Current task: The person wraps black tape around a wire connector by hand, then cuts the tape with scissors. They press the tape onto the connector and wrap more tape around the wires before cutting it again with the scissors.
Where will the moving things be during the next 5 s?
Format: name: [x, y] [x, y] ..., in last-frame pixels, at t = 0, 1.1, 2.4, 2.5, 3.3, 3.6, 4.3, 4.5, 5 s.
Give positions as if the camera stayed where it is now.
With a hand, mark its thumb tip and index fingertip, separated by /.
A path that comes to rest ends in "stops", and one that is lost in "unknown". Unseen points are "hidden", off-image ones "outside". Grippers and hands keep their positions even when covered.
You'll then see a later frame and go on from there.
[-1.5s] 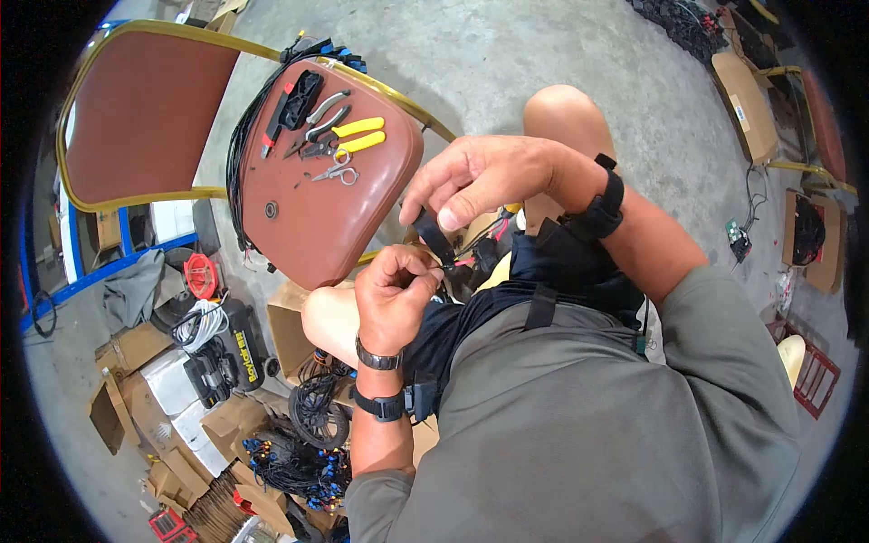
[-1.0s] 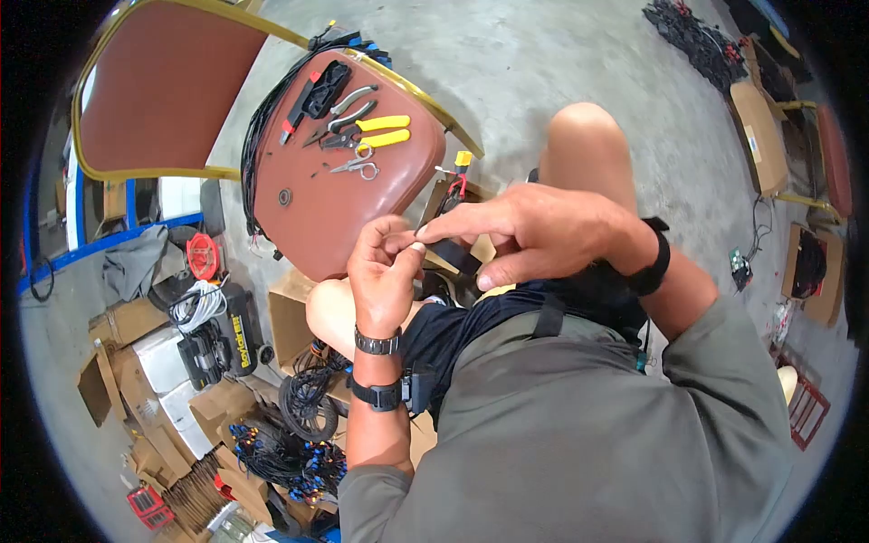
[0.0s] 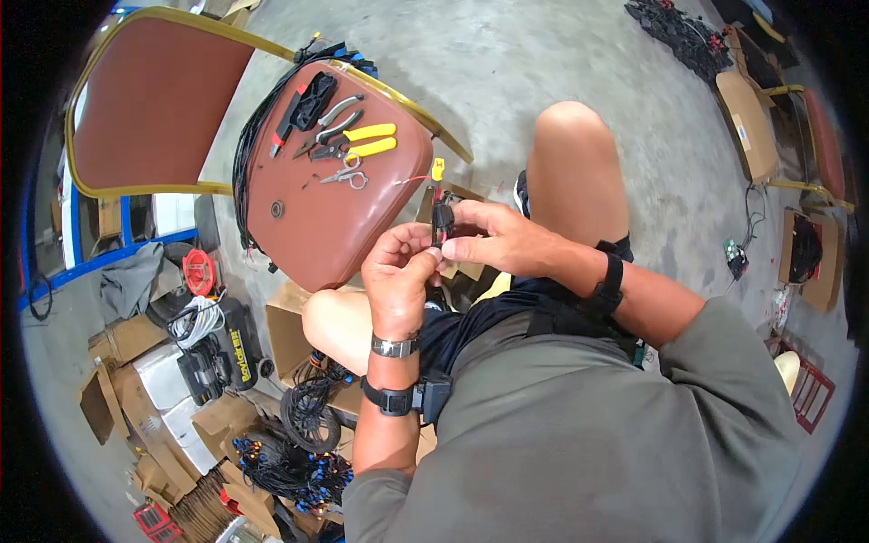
black electrical tape roll: hidden hidden [435, 269] [429, 271] hidden hidden [395, 217] [401, 218] [418, 217]
wire harness with black and yellow connectors: [441, 219] [442, 233] [450, 230] [450, 231] [423, 223] [417, 203] [424, 214] [444, 247] [459, 252]
left hand: [434, 250]/[429, 229] [438, 270]/[421, 243] [419, 260]/[416, 240] [416, 257]/[413, 239] [398, 248]/[392, 228] [396, 244]/[380, 215] [390, 254]/[382, 242] [401, 282]/[395, 268] [414, 283]/[409, 268]
right hand: [449, 248]/[444, 244] [455, 262]/[456, 247] [451, 207]/[447, 216] [453, 207]/[446, 215] [415, 265]/[393, 221] [422, 240]/[404, 222] [422, 256]/[382, 194] [425, 255]/[368, 192] [449, 254]/[414, 214]

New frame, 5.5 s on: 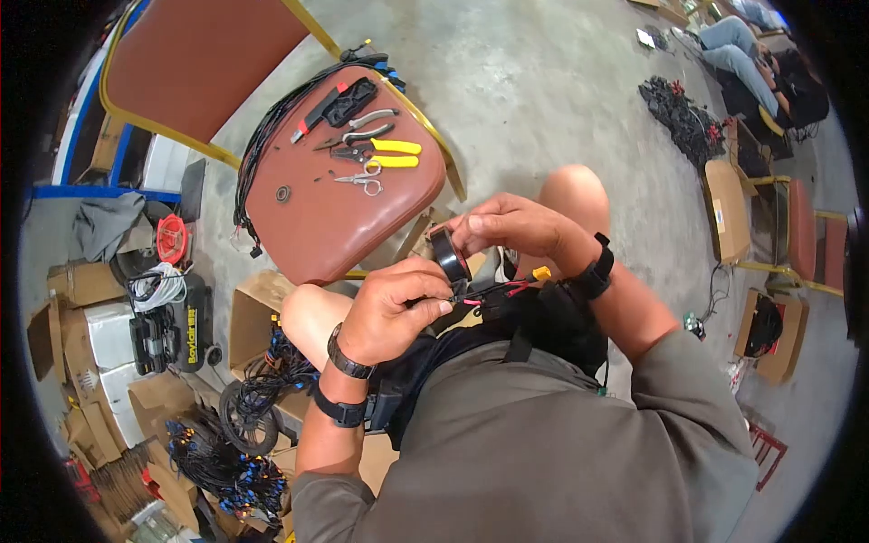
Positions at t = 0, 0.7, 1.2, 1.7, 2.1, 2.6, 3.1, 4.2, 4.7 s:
black electrical tape roll: [449, 255] [452, 235] [455, 219] [452, 217] [458, 225] [466, 265] [451, 268] hidden hidden
wire harness with black and yellow connectors: [492, 292] [482, 273] [483, 267] [476, 263] [444, 263] [445, 222] [441, 219] [459, 238] [468, 253]
left hand: [446, 308]/[447, 296] [457, 288]/[460, 280] [456, 278]/[453, 272] [450, 271]/[445, 270] [428, 255]/[427, 251] [420, 245]/[419, 221] [419, 244]/[411, 226] [439, 253]/[438, 240] [445, 265]/[443, 253]
right hand: [468, 229]/[456, 251] [460, 252]/[469, 240] [457, 242]/[468, 231] [462, 233]/[448, 193] [470, 256]/[450, 195] [482, 303]/[461, 235] [481, 301]/[463, 251] [467, 273]/[463, 263] [462, 291]/[440, 242]

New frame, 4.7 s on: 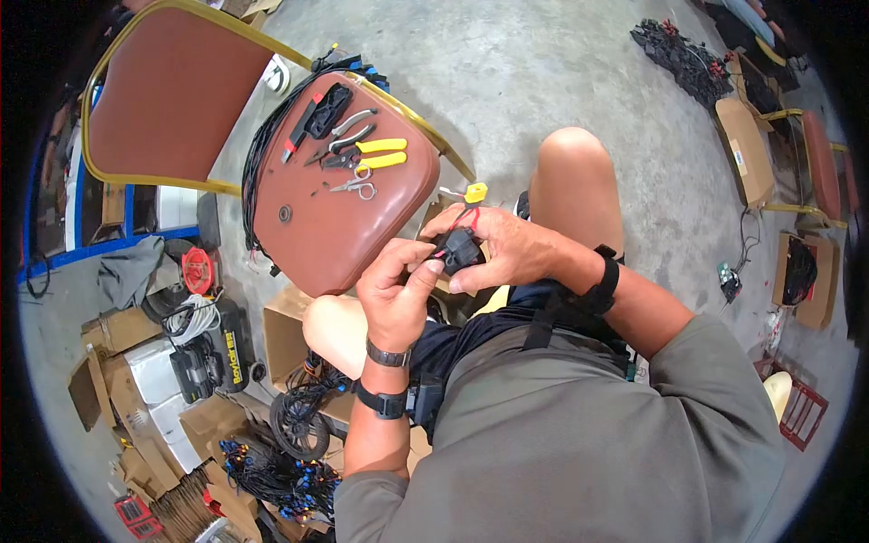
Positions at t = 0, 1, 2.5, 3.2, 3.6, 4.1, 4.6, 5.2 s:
black electrical tape roll: hidden hidden [448, 239] [454, 251] [454, 272] [474, 281] [479, 285] hidden
wire harness with black and yellow connectors: [460, 247] [451, 234] [489, 282] [454, 204] [438, 226] [452, 233] [462, 239] [465, 243]
left hand: [438, 264]/[433, 253] [433, 262]/[431, 248] [456, 297]/[453, 286] [429, 258]/[425, 238] [420, 254]/[412, 222] [441, 260]/[434, 232] [444, 263]/[434, 236] [441, 273]/[443, 241]
right hand: [459, 288]/[431, 240] [444, 262]/[440, 248] [462, 228]/[442, 209] [480, 280]/[435, 216] [474, 286]/[456, 252] [455, 260]/[441, 253] [458, 267]/[440, 257] [462, 266]/[459, 251]

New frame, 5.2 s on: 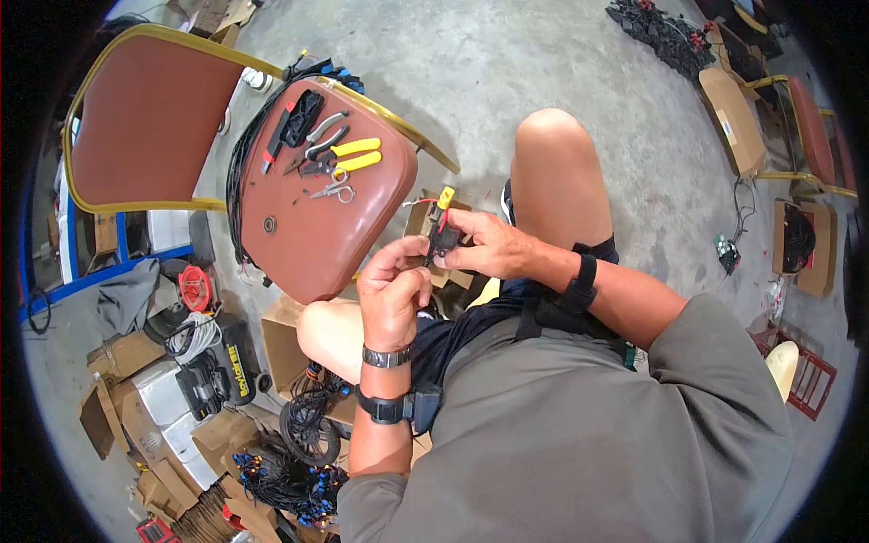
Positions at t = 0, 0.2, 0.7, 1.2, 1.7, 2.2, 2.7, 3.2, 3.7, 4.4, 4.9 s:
black electrical tape roll: hidden hidden hidden hidden [432, 227] [433, 228] [439, 239] [436, 253] [473, 258] [456, 261] [449, 229]
wire harness with black and yellow connectors: [444, 238] [438, 238] [443, 233] [434, 241] [451, 258] [469, 268] [461, 257] [416, 214] [442, 224] [432, 225] [421, 220]
left hand: [422, 271]/[420, 238] [423, 264]/[420, 239] [423, 253]/[422, 237] [423, 263]/[415, 238] [430, 276]/[429, 257] [442, 283]/[434, 269] [439, 270]/[423, 261] [402, 246]/[397, 224] [436, 249]/[429, 221] [421, 243]/[402, 221] [416, 243]/[396, 215]
right hand: [443, 261]/[440, 247] [446, 264]/[446, 241] [441, 254]/[436, 229] [447, 259]/[428, 225] [427, 230]/[426, 243] [432, 200]/[415, 209] [447, 239]/[421, 229] [461, 253]/[434, 226] [455, 235]/[443, 232] [440, 247]/[442, 255] [443, 238]/[419, 202]

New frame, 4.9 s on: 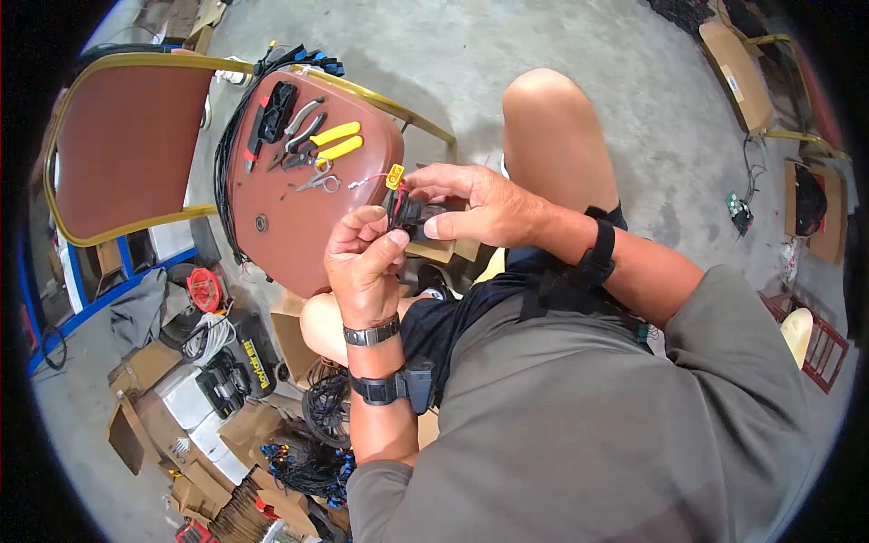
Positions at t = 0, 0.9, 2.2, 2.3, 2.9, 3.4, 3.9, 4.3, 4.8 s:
black electrical tape roll: [434, 216] [433, 236] [282, 187] [271, 184] [283, 187] [284, 212] [306, 196] [312, 190] [313, 202]
wire harness with black and yellow connectors: [403, 209] [416, 212] [253, 206] [246, 203] [258, 185] [260, 188] [274, 184] [281, 186] [273, 201]
left hand: [402, 235]/[377, 207] [404, 237]/[392, 216] [259, 216]/[267, 221] [253, 212]/[263, 215] [265, 215]/[260, 186] [261, 216]/[244, 194] [269, 211]/[254, 196] [272, 213]/[259, 199] [272, 221]/[262, 214]
right hand: [428, 228]/[400, 190] [430, 219]/[439, 230] [274, 215]/[278, 196] [263, 207]/[278, 188] [264, 185]/[267, 189] [269, 202]/[264, 202] [282, 198]/[283, 196] [290, 198]/[294, 192] [282, 214]/[265, 188]

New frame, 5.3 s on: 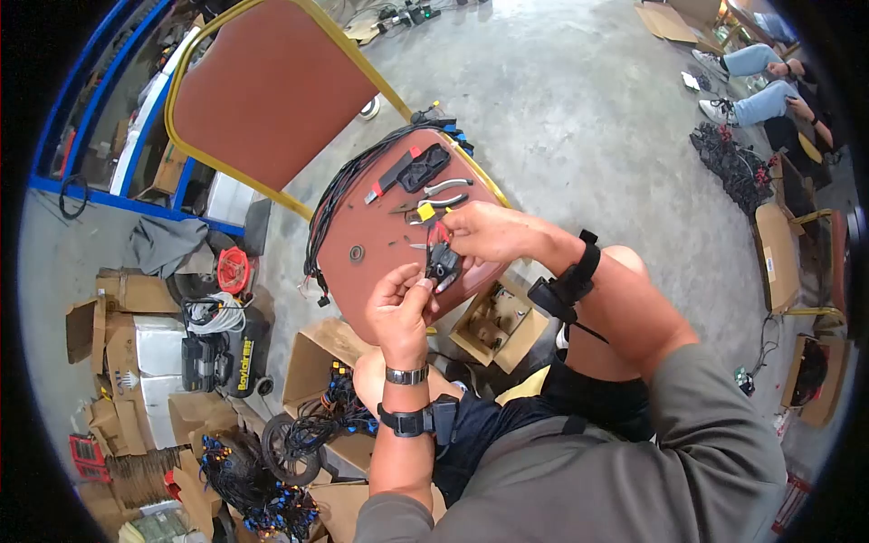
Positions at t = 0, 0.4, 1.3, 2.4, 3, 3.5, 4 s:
black electrical tape roll: [447, 278] [457, 272] [482, 261] [488, 318] [466, 349] [474, 332] [472, 327]
wire harness with black and yellow connectors: [441, 258] [456, 252] [457, 234] [506, 336] [500, 377] [505, 371] [497, 363]
left hand: [425, 281]/[415, 265] [433, 282]/[423, 260] [441, 277]/[444, 270] [456, 352]/[465, 341] [466, 392]/[467, 374] [480, 376]/[477, 370] [472, 368]/[470, 368]
right hand: [454, 245]/[450, 250] [472, 240]/[449, 239] [469, 253]/[457, 248] [476, 305]/[477, 315] [473, 349]/[460, 334] [485, 334]/[467, 300] [491, 337]/[459, 300]

